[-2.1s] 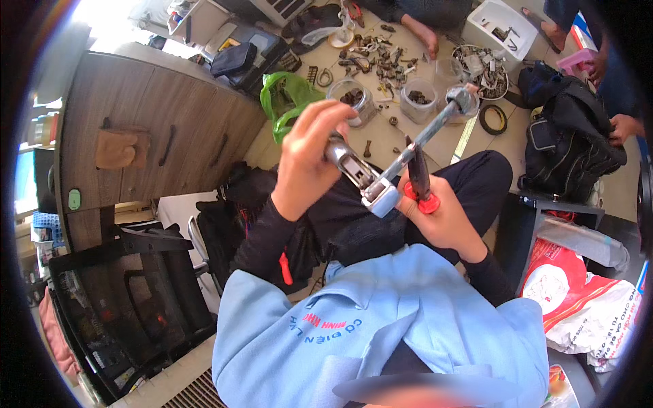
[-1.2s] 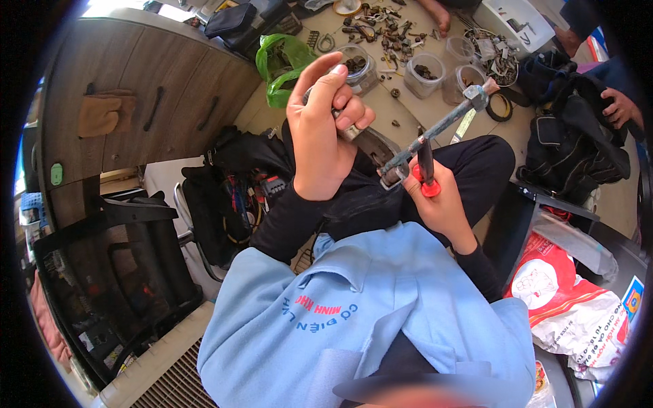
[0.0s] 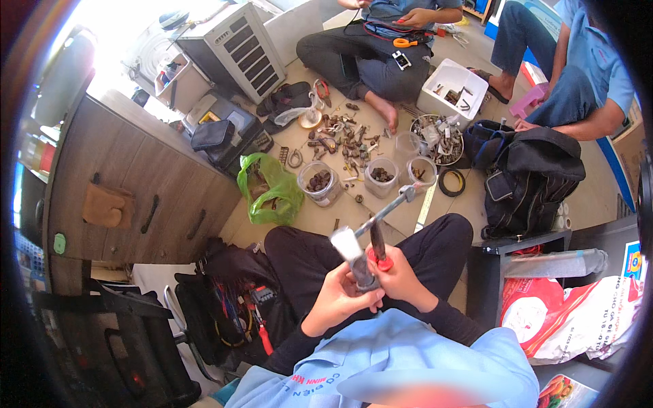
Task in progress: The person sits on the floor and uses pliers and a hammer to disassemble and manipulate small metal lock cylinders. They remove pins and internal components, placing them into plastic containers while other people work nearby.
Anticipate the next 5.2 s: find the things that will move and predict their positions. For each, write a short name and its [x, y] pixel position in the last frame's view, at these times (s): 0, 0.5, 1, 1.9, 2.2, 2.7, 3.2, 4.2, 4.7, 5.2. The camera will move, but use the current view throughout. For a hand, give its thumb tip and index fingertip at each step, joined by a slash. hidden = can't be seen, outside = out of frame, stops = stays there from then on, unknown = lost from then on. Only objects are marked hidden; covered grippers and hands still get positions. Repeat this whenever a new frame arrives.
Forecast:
silver pipe cutter with grey knob: [354, 258] [346, 264] [321, 258] [348, 252] [341, 251] [332, 260] [369, 257] [335, 254] [359, 248] [330, 239]
red-handled long-nose pliers: [380, 250] [383, 263] [382, 275] [387, 269] [384, 274] [377, 273] [392, 268] hidden hidden hidden
grey metal tube with hex nut: [387, 210] [385, 228] [370, 253] [397, 233] [390, 238] [381, 239] [392, 219] [380, 237] [386, 203] [355, 223]
left hand: [381, 294]/[375, 271] [353, 284]/[349, 277] [308, 249]/[316, 216] [328, 209]/[333, 216] [316, 208]/[320, 215] [317, 215]/[319, 210] [390, 289]/[391, 288] [387, 301]/[396, 291] [376, 291]/[381, 287] [379, 284]/[375, 288]
right hand: [364, 262]/[368, 262] [364, 278]/[376, 280] [372, 282]/[382, 278] [388, 283]/[386, 270] [378, 288]/[381, 278] [364, 279]/[380, 281] [367, 277]/[367, 272] [366, 283]/[374, 279] [356, 262]/[360, 262] [342, 282]/[344, 276]

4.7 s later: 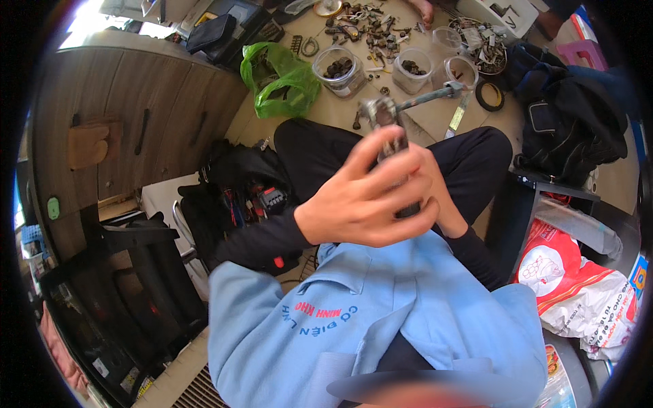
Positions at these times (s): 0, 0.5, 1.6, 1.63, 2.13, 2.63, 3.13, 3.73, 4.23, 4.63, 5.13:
silver pipe cutter with grey knob: [392, 148] [355, 132] [389, 142] [387, 146] [374, 148] [354, 158] [343, 166] [357, 170] [352, 160] [346, 171] [375, 135]
red-handled long-nose pliers: hidden hidden [418, 134] [414, 134] [429, 178] [405, 183] [400, 178] [397, 190] [405, 171] [398, 175] [414, 150]
grey metal tube with hex nut: [428, 97] [388, 115] [447, 90] [443, 93] [448, 114] [402, 156] [408, 141] [405, 161] [411, 142] [408, 136] [417, 136]
left hand: [408, 205]/[417, 203] [416, 198]/[414, 206] [406, 199]/[415, 162] [404, 201]/[413, 166] [346, 132]/[365, 102] [324, 95]/[334, 89] [286, 119]/[287, 113] [401, 230]/[422, 227] [318, 111]/[327, 110] [375, 155]/[384, 158] [411, 200]/[421, 198]
right hand: [383, 164]/[387, 165] [365, 188]/[367, 180] [403, 134]/[416, 141] [400, 139]/[414, 144] [408, 188]/[418, 179] [406, 190]/[413, 178] [396, 188]/[404, 178] [387, 198]/[399, 196] [392, 179]/[404, 173] [383, 182]/[395, 183] [395, 171]/[397, 170]

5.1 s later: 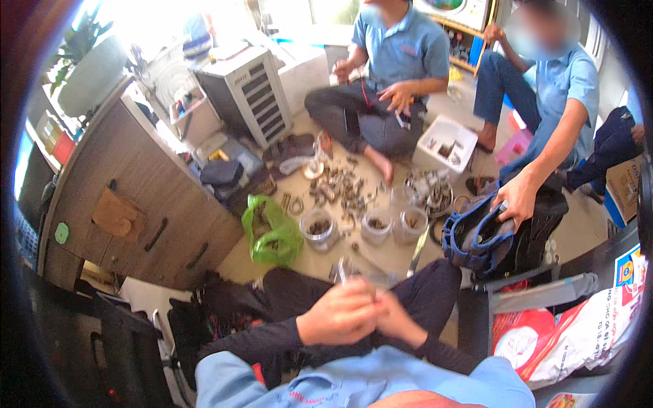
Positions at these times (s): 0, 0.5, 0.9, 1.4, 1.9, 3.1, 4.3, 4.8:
silver pipe cutter with grey knob: [345, 275] [355, 282] [347, 277] [342, 276] [342, 280] [343, 291] [347, 284] [351, 286]
red-handled long-nose pliers: [374, 287] [386, 258] [384, 250] [371, 251] [377, 251] [366, 311] [361, 278] [370, 275]
grey metal tube with hex nut: [375, 275] [378, 227] [390, 226] [393, 219] [399, 223] [368, 280] [373, 254] [385, 255]
left hand: [373, 316]/[379, 313] [367, 297]/[384, 292] [369, 291]/[371, 276] [352, 298]/[360, 274] [349, 313]/[362, 283] [352, 295]/[350, 302] [360, 291]/[360, 283] [372, 303]/[371, 294]
right hand: [362, 306]/[364, 306] [381, 263]/[388, 253] [373, 255]/[382, 248] [363, 256]/[369, 245] [366, 255]/[373, 241] [359, 314]/[355, 311] [356, 300]/[357, 279] [365, 298]/[365, 287]

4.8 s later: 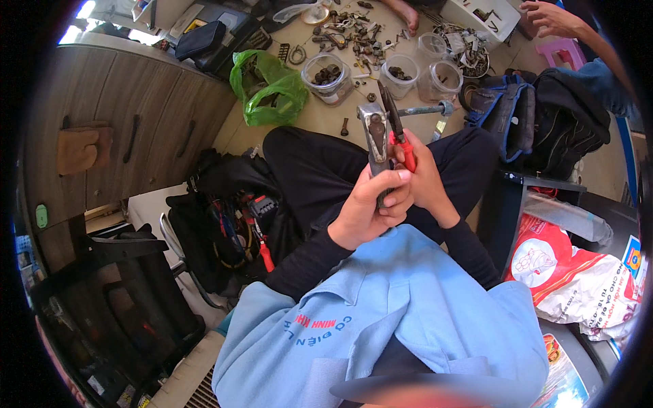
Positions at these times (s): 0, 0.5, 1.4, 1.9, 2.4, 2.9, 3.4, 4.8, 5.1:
silver pipe cutter with grey knob: [377, 150] [382, 142] [326, 141] [348, 145] [400, 132] [372, 152] [340, 147] [284, 55] [293, 60]
red-handled long-nose pliers: [399, 135] [409, 151] [387, 171] [409, 161] [455, 109] [493, 89] [432, 115] [386, 98] [351, 88]
grey metal tube with hex nut: [422, 110] [429, 116] [394, 139] [416, 135] [472, 80] [511, 67] [431, 85] [313, 63] [326, 65]
left hand: [406, 177]/[404, 162] [389, 167]/[375, 134] [313, 126]/[327, 115] [348, 135]/[361, 133] [382, 95]/[413, 129] [376, 164]/[382, 154] [340, 135]/[358, 137] [302, 51]/[299, 49] [313, 59]/[307, 58]
right hand: [392, 164]/[393, 150] [401, 180]/[389, 157] [397, 197]/[387, 182] [418, 179]/[412, 162] [438, 129]/[434, 117] [487, 95]/[483, 88] [438, 140]/[423, 121] [388, 109]/[387, 101] [355, 101]/[358, 95]

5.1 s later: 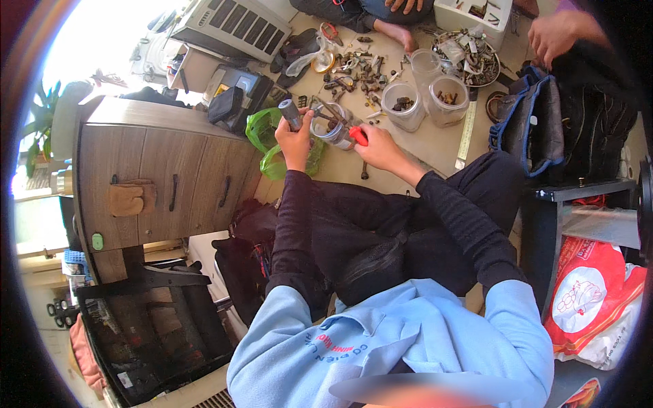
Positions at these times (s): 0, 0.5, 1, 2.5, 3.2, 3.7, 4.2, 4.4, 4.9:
silver pipe cutter with grey knob: [292, 116] [292, 118] [292, 118] [314, 142] [321, 135] [327, 139] [359, 153] [388, 175] [391, 175]
red-handled long-nose pliers: [353, 132] [355, 139] [357, 132] [359, 139] [368, 136] [375, 135] [405, 106] [415, 101] [397, 115]
grey metal tube with hex nut: [323, 114] [326, 120] [322, 119] [347, 148] [352, 144] [359, 144] [380, 106] [392, 99] [380, 116]
left hand: [309, 112]/[306, 111] [311, 114]/[306, 112] [307, 115]/[302, 115] [322, 125]/[326, 127] [328, 119]/[332, 123] [332, 114]/[338, 123] [364, 145]/[370, 152] [398, 176]/[395, 173] [364, 152]/[377, 155]
right hand: [358, 144]/[362, 137] [362, 148]/[364, 142] [362, 145]/[364, 138] [347, 148]/[349, 157] [355, 137]/[351, 151] [368, 131]/[358, 151] [398, 104]/[375, 125] [414, 99]/[386, 115] [386, 125]/[374, 131]

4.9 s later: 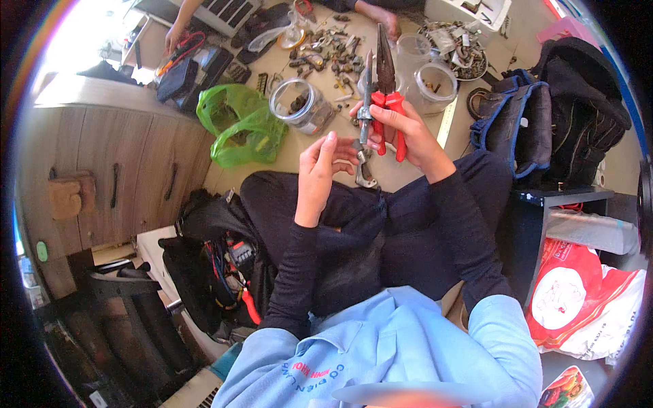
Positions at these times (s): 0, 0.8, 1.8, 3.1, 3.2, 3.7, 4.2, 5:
red-handled long-nose pliers: [387, 97] [357, 138] [371, 144] [383, 227] [387, 227] [385, 229] [387, 231] [428, 243]
grey metal tube with hex nut: [366, 97] [339, 141] [336, 165] [368, 176] [372, 176] [371, 177] [374, 178] [447, 198]
left hand: [338, 138]/[351, 142] [336, 166]/[351, 176] [323, 197]/[336, 208] [333, 215]/[340, 232] [338, 216]/[344, 232] [338, 216]/[345, 231] [342, 217]/[346, 230] [424, 261]/[405, 222]
right hand: [374, 108]/[355, 114] [343, 147]/[335, 151] [356, 151]/[346, 147] [376, 248]/[377, 210] [380, 249]/[380, 214] [376, 250]/[378, 231] [376, 250]/[380, 236] [413, 265]/[411, 248]

